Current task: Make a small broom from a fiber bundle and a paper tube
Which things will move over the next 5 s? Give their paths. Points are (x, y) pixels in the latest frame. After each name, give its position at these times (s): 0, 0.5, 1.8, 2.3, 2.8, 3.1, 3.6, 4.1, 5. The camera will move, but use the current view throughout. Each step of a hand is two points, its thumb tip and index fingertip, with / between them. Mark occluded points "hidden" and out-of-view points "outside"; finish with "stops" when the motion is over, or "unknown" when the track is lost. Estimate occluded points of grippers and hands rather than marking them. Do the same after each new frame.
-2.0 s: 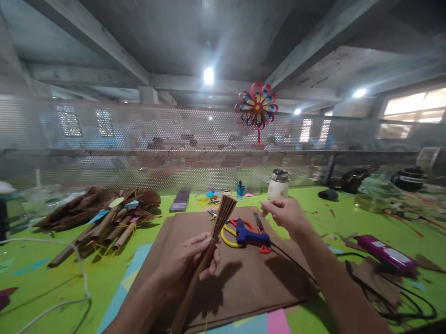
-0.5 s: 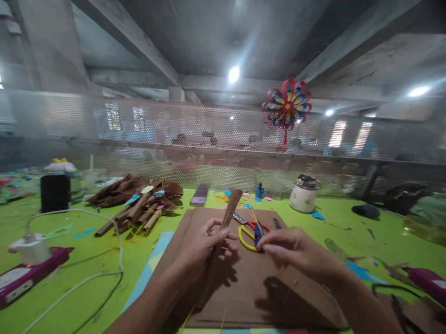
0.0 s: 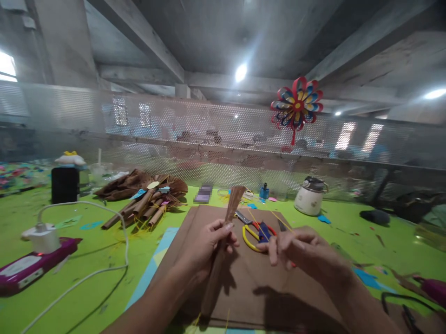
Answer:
brown fiber bundle with paper tube handle and yellow string: (222, 246) (218, 243) (229, 238) (231, 238) (237, 242) (238, 231) (234, 230) (240, 229) (227, 219)
left hand: (235, 227)/(232, 233) (227, 218)/(224, 220) unknown
right hand: (292, 240)/(286, 256) (282, 239)/(274, 252) (238, 259)/(229, 233) (228, 260)/(224, 262) (240, 259)/(236, 262) (245, 247)/(243, 251) (247, 249)/(240, 253) (254, 243)/(242, 254) (255, 239)/(249, 243)

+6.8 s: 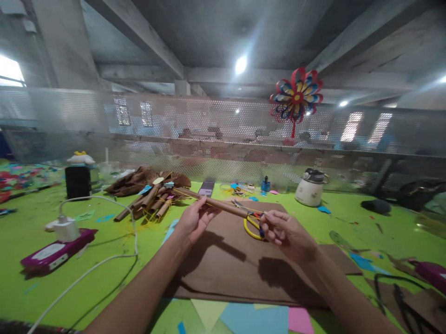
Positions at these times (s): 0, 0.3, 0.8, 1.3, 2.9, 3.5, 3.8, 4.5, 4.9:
brown fiber bundle with paper tube handle and yellow string: (211, 202) (207, 201) (199, 196) (201, 199) (223, 238) (213, 242) (213, 241) (216, 232) (217, 226)
brown paper strip: (415, 306) (415, 306) (415, 306) (415, 306) (415, 306) (415, 306) (415, 306) (442, 236) (239, 290)
left hand: (207, 200)/(208, 199) (203, 198)/(205, 196) (195, 191)/(195, 192) (203, 193)/(202, 194) (249, 242)/(253, 240) (234, 247)/(229, 249) (231, 245)/(224, 246) unknown
right hand: (265, 215)/(262, 223) (269, 212)/(266, 219) (263, 216)/(262, 224) (275, 211)/(278, 218) (267, 271)/(270, 280) (324, 237)/(313, 229) (382, 245)/(369, 236) outside (251, 313)/(247, 317)

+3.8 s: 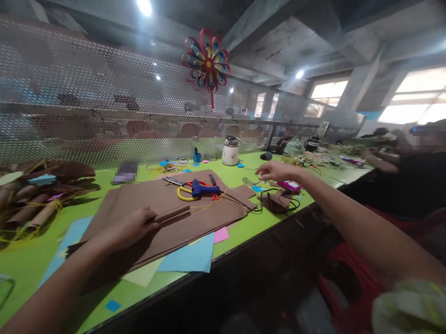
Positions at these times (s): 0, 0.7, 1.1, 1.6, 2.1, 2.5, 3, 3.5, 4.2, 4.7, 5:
brown fiber bundle with paper tube handle and yellow string: (138, 227) (137, 217) (137, 211) (148, 187) (156, 167) (161, 152) (198, 130) (178, 178) (156, 194) (175, 156) (169, 183)
brown paper strip: (279, 199) (278, 164) (164, 251) (149, 244) (167, 221) (177, 230) (145, 240) (177, 226) (173, 230) stops
right hand: (260, 178)/(256, 176) (293, 161)/(287, 164) (179, 259)/(177, 265) (169, 254)/(160, 260) (180, 225)/(173, 233) (244, 214)/(239, 212) (169, 257)/(159, 268) (184, 232)/(182, 236) (180, 168)/(173, 182) (188, 191)/(181, 222) (211, 189)/(207, 204)

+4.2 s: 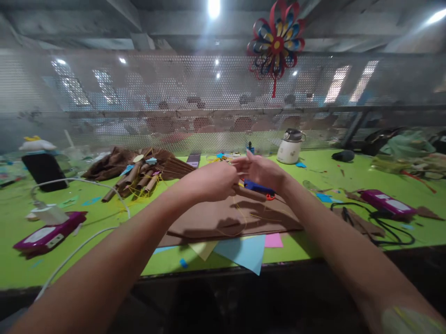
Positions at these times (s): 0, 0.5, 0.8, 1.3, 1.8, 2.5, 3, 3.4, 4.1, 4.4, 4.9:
brown fiber bundle with paper tube handle and yellow string: (217, 181) (238, 148) (227, 173) (209, 205) (206, 213) (205, 214) (203, 215) (204, 214) (203, 217) stops
brown paper strip: (229, 218) (229, 218) (229, 218) (229, 218) (229, 218) (225, 220) (223, 220) (225, 220) (221, 216) (220, 214) (222, 213)
left hand: (232, 189)/(231, 194) (255, 166)/(252, 170) (233, 180)/(231, 183) (220, 207)/(219, 210) (223, 210)/(222, 212) (224, 210)/(222, 212) (222, 209)/(223, 212) (221, 209)/(222, 214) (220, 217)/(224, 218) (220, 216)/(221, 221) (217, 217)/(219, 218)
right hand: (239, 160)/(231, 172) (244, 183)/(236, 211) (267, 185)/(260, 199) (262, 200)/(275, 208) (261, 197)/(271, 204) (241, 226)/(245, 229) (237, 229)/(239, 229) (236, 229)/(237, 229) (235, 222)/(232, 225) (233, 216)/(233, 222) (236, 211)/(236, 214)

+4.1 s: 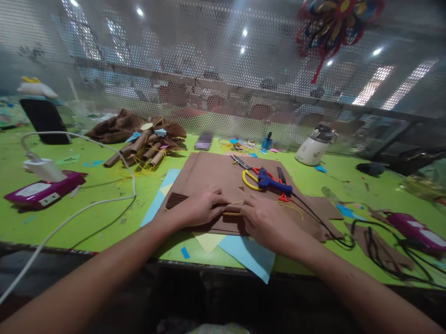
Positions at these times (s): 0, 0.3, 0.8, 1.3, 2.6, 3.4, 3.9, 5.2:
right hand: (246, 217)/(241, 219) (244, 210)/(243, 217) (247, 205)/(246, 208) (245, 204)/(246, 208) (244, 215)/(243, 216) (246, 211)/(249, 213) (245, 209)/(249, 210) (245, 207)/(245, 213)

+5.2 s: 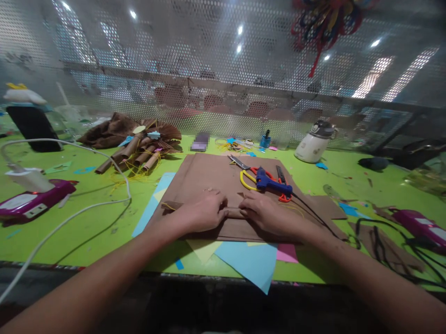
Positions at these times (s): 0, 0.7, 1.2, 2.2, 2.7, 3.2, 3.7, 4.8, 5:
brown fiber bundle with paper tube handle and yellow string: (209, 211) (211, 205) (209, 202) (212, 194) (213, 193) (217, 198) (236, 162) (244, 170) (245, 173)
brown paper strip: (233, 212) (235, 207) (234, 204) (233, 197) (232, 198) (240, 204) (255, 182) (247, 189) (248, 191)
left hand: (231, 209)/(225, 210) (230, 208)/(226, 213) (227, 208)/(225, 205) (225, 199)/(226, 198) (225, 198)/(223, 200) (232, 200)/(233, 206) (242, 187)/(241, 196) (248, 184)/(256, 185) (251, 188)/(257, 188)
right hand: (243, 211)/(244, 218) (245, 210)/(243, 216) (246, 206)/(238, 201) (241, 199)/(238, 203) (242, 201)/(238, 202) (248, 206)/(238, 199) (256, 183)/(257, 190) (254, 205)/(249, 180) (255, 203)/(250, 184)

